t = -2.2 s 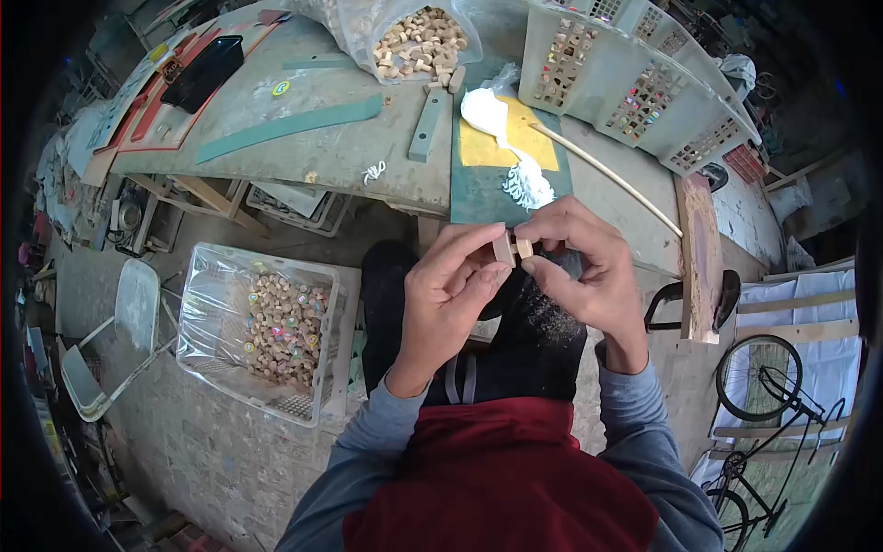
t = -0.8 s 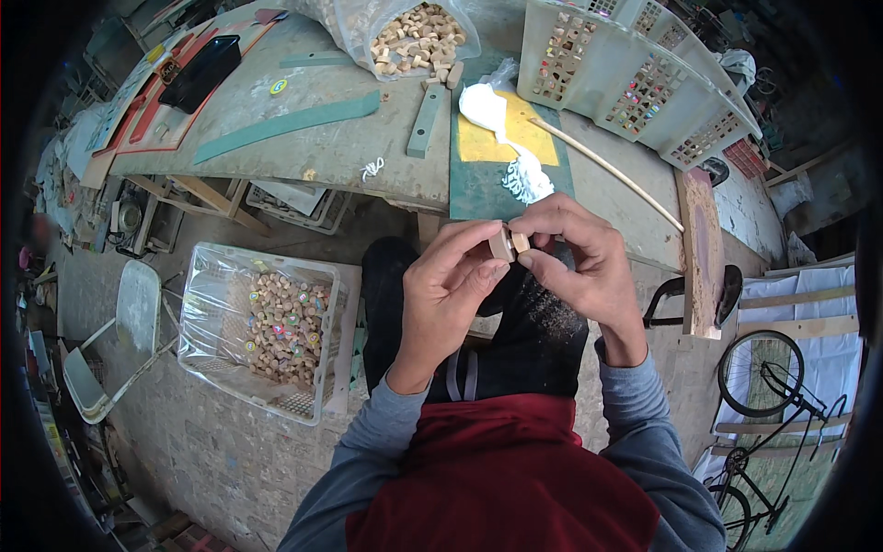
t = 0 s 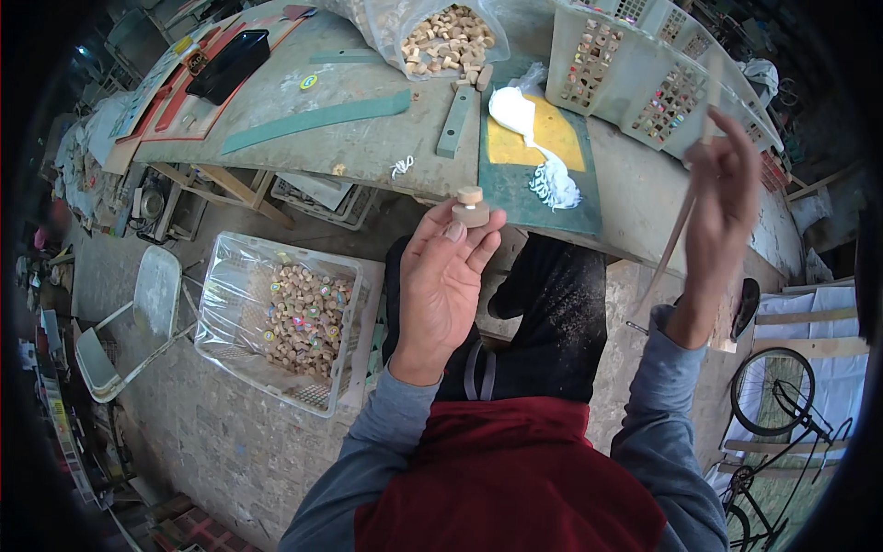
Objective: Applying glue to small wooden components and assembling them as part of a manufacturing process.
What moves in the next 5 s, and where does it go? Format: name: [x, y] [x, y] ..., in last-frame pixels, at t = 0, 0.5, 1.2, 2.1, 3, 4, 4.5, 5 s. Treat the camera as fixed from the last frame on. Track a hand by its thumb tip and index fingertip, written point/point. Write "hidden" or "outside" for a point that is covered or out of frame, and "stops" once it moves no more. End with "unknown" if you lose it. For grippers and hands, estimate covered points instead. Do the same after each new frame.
long wooden glue stick: [694, 186] [676, 235] [631, 231] [630, 258] [671, 236] [707, 229] [714, 238] [704, 225]
wooden disc with knob: [470, 208] [478, 220] [492, 223] [484, 228] [449, 217] hidden hidden hidden
left hand: [449, 226]/[461, 195] [468, 242]/[447, 179] [490, 249]/[453, 181] [506, 253]/[443, 185] [430, 237]/[435, 196] [320, 312]/[315, 308] [318, 306]/[310, 298] [386, 356]/[392, 351]
right hand: [701, 149]/[708, 111] [679, 243]/[654, 201] [611, 230]/[586, 207] [596, 252]/[582, 226] [673, 235]/[650, 201] [692, 213]/[674, 194] [699, 219]/[680, 199] [696, 215]/[673, 202]

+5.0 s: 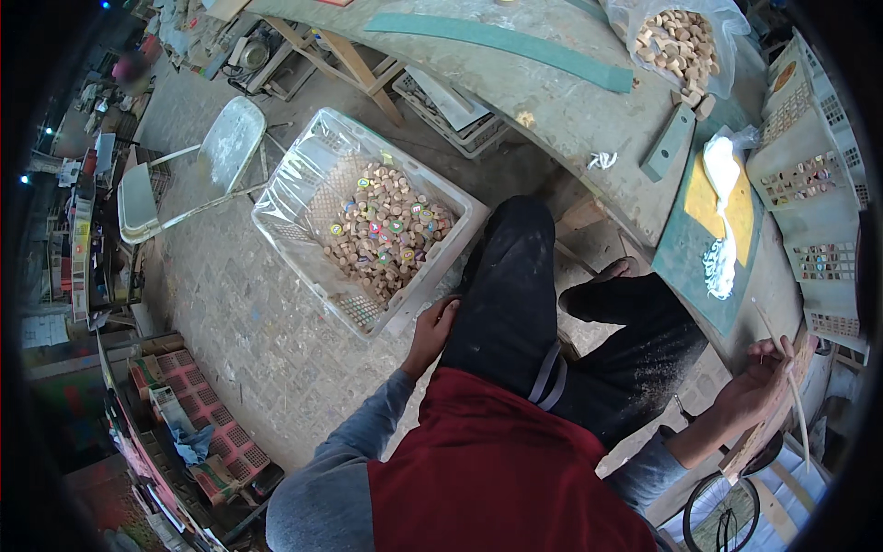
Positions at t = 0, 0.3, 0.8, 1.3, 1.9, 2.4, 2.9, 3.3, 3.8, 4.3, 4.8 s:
long wooden glue stick: [789, 379] [782, 390] [769, 395] [769, 373] [762, 379] [761, 374] [765, 394] [778, 407] [775, 416] [764, 422] [772, 433]
small wooden knob peg: hidden hidden hidden hidden hidden hidden [716, 122] [795, 326] [795, 329] [789, 321] [781, 282]
left hand: [454, 304]/[460, 301] [499, 277]/[483, 257] [508, 260]/[500, 241] [512, 251]/[504, 235] [621, 189]/[618, 196] [626, 61]/[636, 54] [713, 130]/[714, 114] [787, 330]/[802, 301] [789, 333]/[800, 302] [783, 325]/[793, 296] [775, 287]/[786, 258]
right hand: [789, 364]/[780, 335] [784, 379]/[774, 354] [778, 374]/[764, 355] [776, 347]/[771, 324] [768, 342]/[768, 322] [764, 341]/[765, 323] [776, 367]/[780, 347] [789, 411]/[807, 382] [785, 419]/[804, 390] [777, 420]/[796, 390] [791, 418]/[804, 393]

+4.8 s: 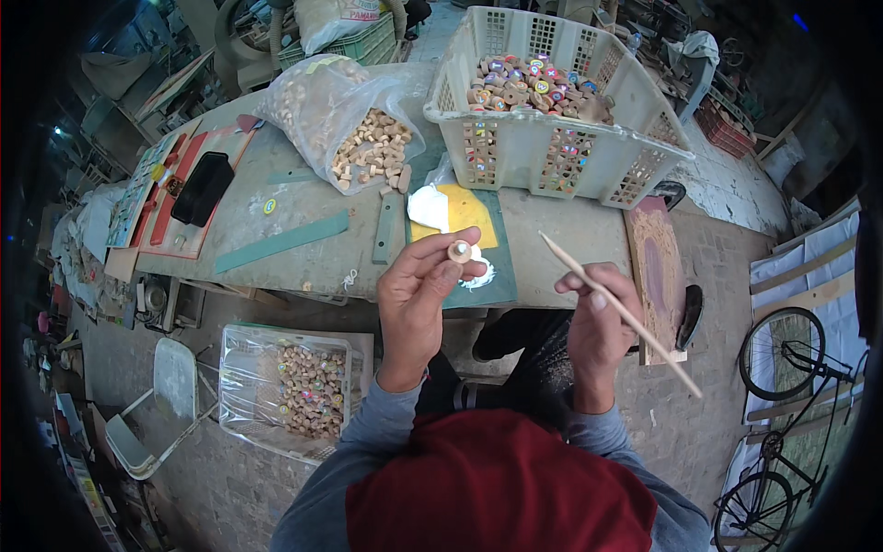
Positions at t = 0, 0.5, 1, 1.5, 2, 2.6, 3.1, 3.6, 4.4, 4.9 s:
long wooden glue stick: [621, 310] [576, 218] [549, 203] stops
small wooden knob peg: [459, 251] hidden hidden hidden [381, 252] [374, 246] [366, 242] [367, 242] [382, 242] [375, 241]
wooden disc with sticker: hidden hidden hidden hidden hidden [681, 199] [653, 280] [652, 242] [653, 282] [654, 270]
left hand: [450, 262]/[455, 234] [189, 409]/[193, 459] [169, 444]/[171, 473] [283, 321]/[296, 284] [377, 260]/[375, 242] [368, 255]/[367, 234] [359, 252]/[359, 232] [363, 249]/[361, 231] [376, 251]/[375, 233] [378, 250]/[377, 235]
right hand: [596, 294]/[590, 268] [556, 203]/[529, 200] [561, 170]/[523, 183] [601, 109]/[595, 102] [582, 125]/[577, 118] [681, 210]/[682, 193] [662, 293]/[658, 267] [654, 250]/[656, 245] [659, 287]/[657, 280] [659, 283]/[656, 269]

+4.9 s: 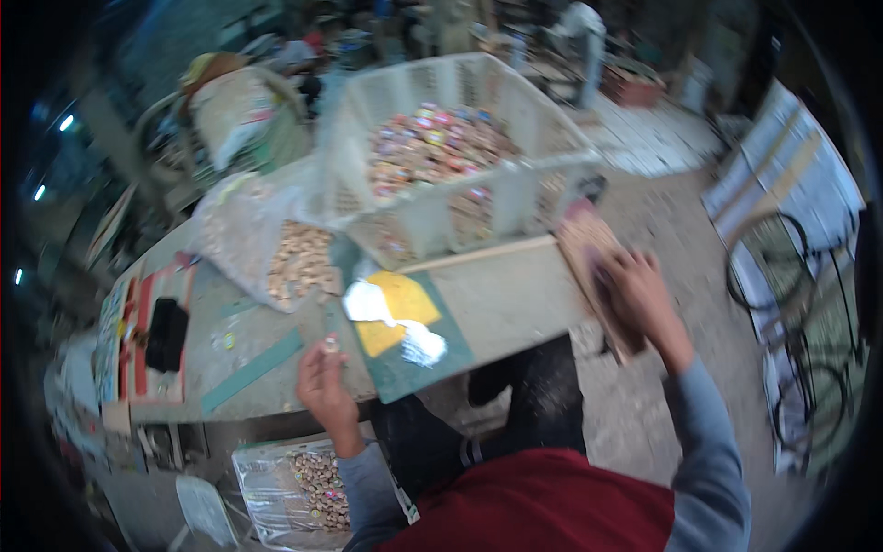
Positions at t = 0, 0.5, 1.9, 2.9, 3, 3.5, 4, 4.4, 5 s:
small wooden knob peg: [330, 346] [348, 376] [473, 359] [477, 367] [477, 367] [456, 391] hidden hidden hidden
wooden disc with sticker: [600, 269] [621, 274] [491, 346] [491, 355] [491, 355] [468, 379] [324, 472] hidden hidden
left hand: [336, 353]/[330, 340] [341, 387]/[333, 364] [466, 372]/[460, 349] [477, 378]/[470, 356] [477, 378]/[470, 356] [478, 413]/[429, 360] [327, 462]/[315, 458] [337, 510]/[321, 519] [283, 511]/[276, 506]
right hand: [609, 279]/[601, 267] [632, 280]/[616, 265] [513, 347]/[481, 327] [501, 365]/[484, 337] [501, 367]/[483, 338] [480, 388]/[460, 338] [440, 446]/[421, 431] [443, 444]/[430, 433] [435, 436]/[436, 437]

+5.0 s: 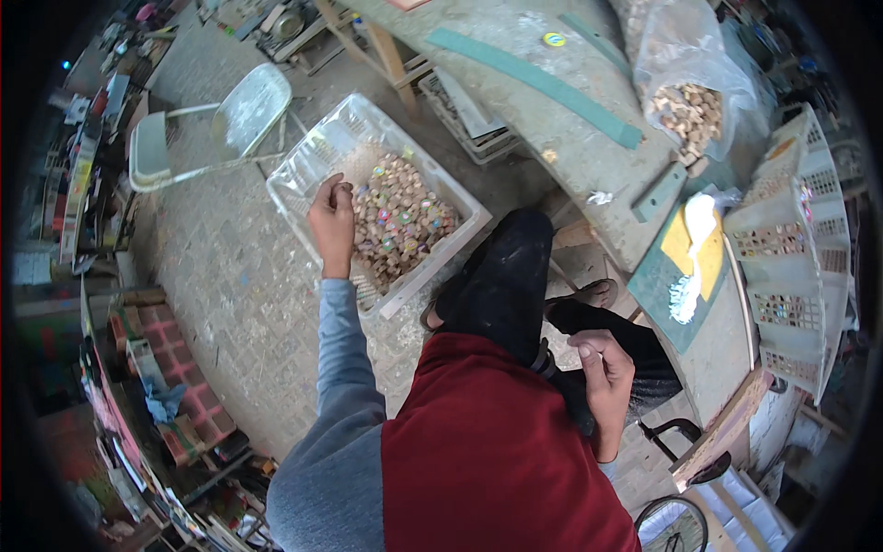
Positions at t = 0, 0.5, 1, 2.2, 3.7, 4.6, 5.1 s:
left hand: [342, 188]/[340, 175] [571, 148]/[583, 142] [578, 128]/[592, 122] [579, 143]/[583, 137] [571, 137]/[575, 132] [561, 136]/[564, 132] [574, 135]/[578, 130]
right hand: [583, 346]/[579, 345] [724, 414]/[705, 413] [721, 419]/[713, 408] [751, 201]/[761, 171] [748, 191]/[752, 175] [759, 200]/[755, 183] [753, 212]/[752, 195]

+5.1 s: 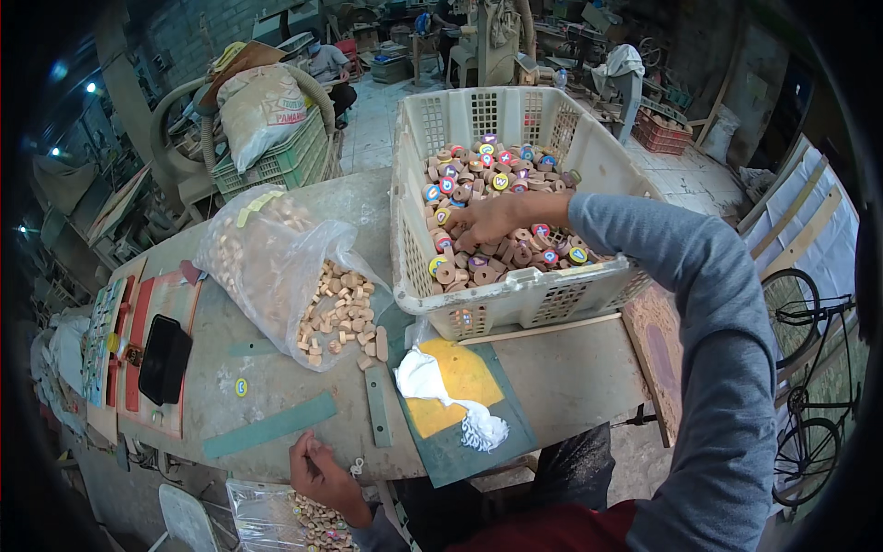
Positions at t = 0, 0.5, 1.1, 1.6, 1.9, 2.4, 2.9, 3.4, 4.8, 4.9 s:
wooden disc with sticker: hidden hidden hidden [695, 279] [661, 347] [661, 367] [662, 375] [660, 372] [663, 383] [664, 379]
left hand: [309, 441]/[309, 430] [308, 446]/[308, 435] [305, 444]/[304, 432] [297, 427]/[298, 416] [299, 426]/[299, 414] [300, 428]/[299, 416] [299, 421]/[297, 410] [303, 423]/[300, 412] [309, 437]/[311, 422] [316, 431]/[318, 418]
right hand: [464, 256]/[456, 235] [458, 239]/[453, 223] [471, 186]/[460, 180] [699, 282]/[693, 275] [668, 338]/[659, 329] [665, 374]/[662, 356] [670, 383]/[663, 368] [667, 374]/[661, 364] [669, 387]/[663, 378] [671, 383]/[662, 374]

